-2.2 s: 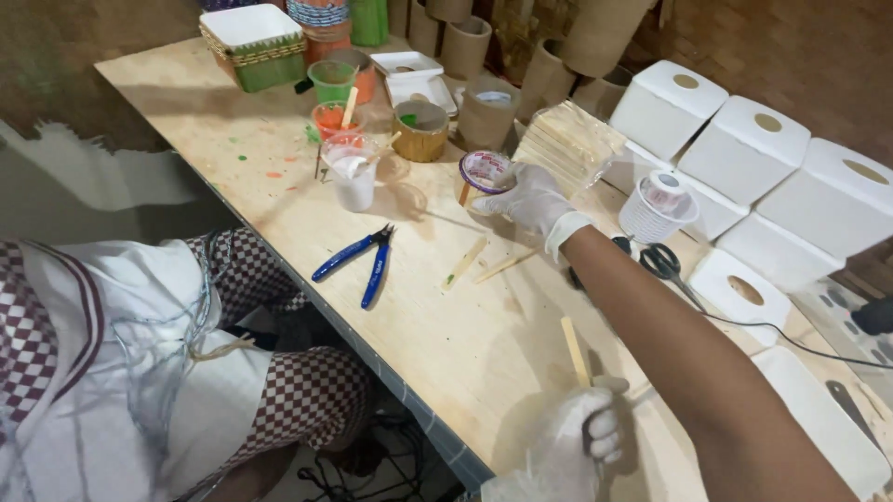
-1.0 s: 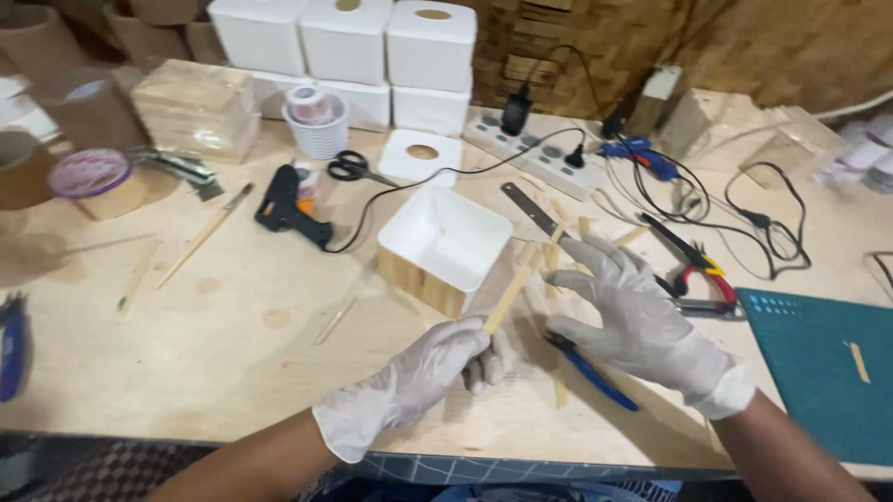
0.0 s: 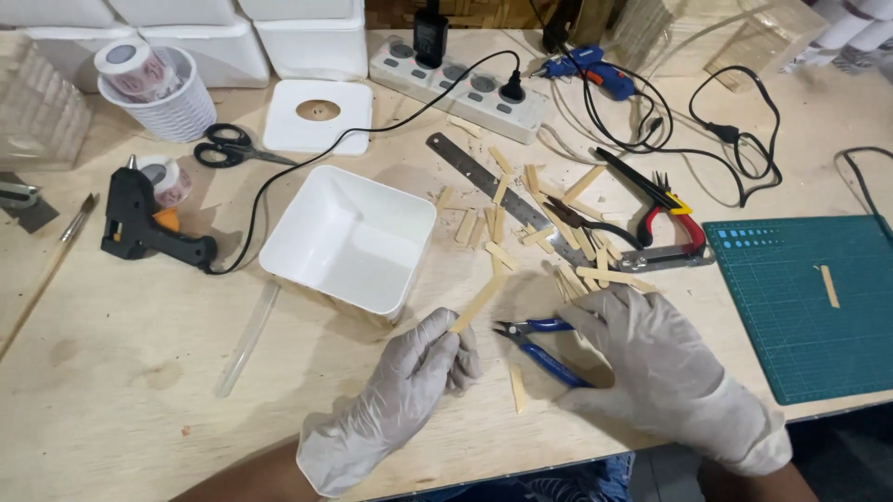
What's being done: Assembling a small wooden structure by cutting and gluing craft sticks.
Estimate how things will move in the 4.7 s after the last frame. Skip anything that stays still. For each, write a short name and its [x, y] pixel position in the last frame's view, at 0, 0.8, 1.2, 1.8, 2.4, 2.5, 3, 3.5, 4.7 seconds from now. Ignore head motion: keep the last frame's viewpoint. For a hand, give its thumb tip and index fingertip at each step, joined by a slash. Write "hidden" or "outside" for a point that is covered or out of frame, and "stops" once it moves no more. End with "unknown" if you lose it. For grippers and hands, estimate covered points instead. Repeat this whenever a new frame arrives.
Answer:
wooden craft stick: [477, 304] [482, 262] [484, 265] [478, 262] [484, 271] [482, 273] [483, 277] [486, 282] [486, 287]
blue-handled flush cutters: [539, 342] [555, 272] [566, 285] [528, 303] [516, 322] [515, 323] [517, 324] [517, 327] [516, 333]
left hand: [457, 335]/[466, 357] [471, 295]/[485, 294] [467, 308]/[460, 280] [464, 301]/[485, 323] [472, 307]/[490, 327] [470, 307]/[490, 328] [469, 317]/[481, 340] [470, 318]/[487, 337] [472, 320]/[489, 342]
right hand: [555, 394]/[566, 304] [565, 295]/[522, 281] [591, 289]/[518, 301] [554, 308]/[476, 321] [524, 343]/[517, 354] [524, 342]/[518, 357] [524, 344]/[499, 320] [522, 349]/[499, 322] [523, 352]/[505, 344]

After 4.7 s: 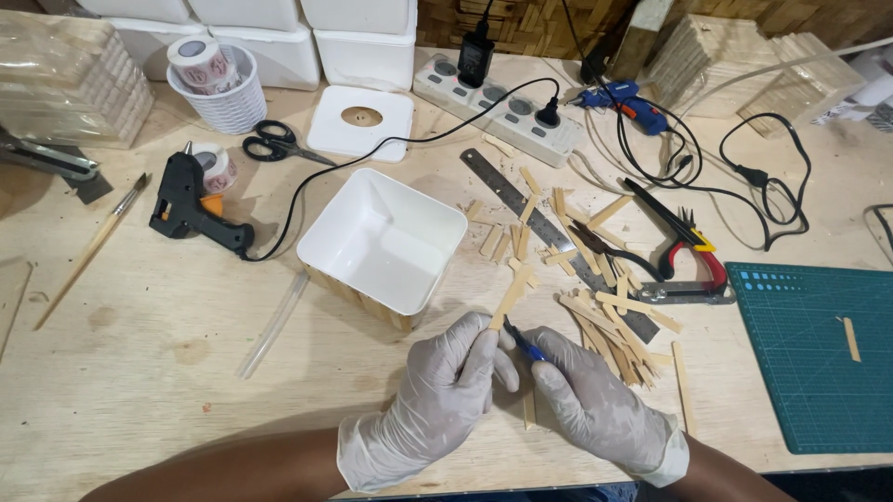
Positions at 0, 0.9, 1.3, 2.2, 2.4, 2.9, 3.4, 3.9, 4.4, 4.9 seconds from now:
wooden craft stick: [509, 300] [510, 304] [494, 286] [504, 278] [504, 279] [505, 280] [507, 283] [507, 290] [509, 293] [513, 299]
left hand: [493, 330]/[507, 354] [497, 341]/[515, 361] [485, 323]/[501, 342] [493, 314]/[507, 340] [497, 315]/[507, 333] [496, 314]/[500, 337] [493, 314]/[497, 345] [497, 323]/[498, 344] [498, 328]/[500, 347] [501, 330]/[500, 358]
right hand: [539, 368]/[519, 358] [530, 367]/[536, 356] [526, 367]/[533, 330] [544, 363]/[534, 350] [543, 364]/[536, 345] [544, 364]/[526, 324] [548, 368]/[530, 355] [543, 368]/[522, 347] [538, 366]/[522, 312] [539, 368]/[515, 340]

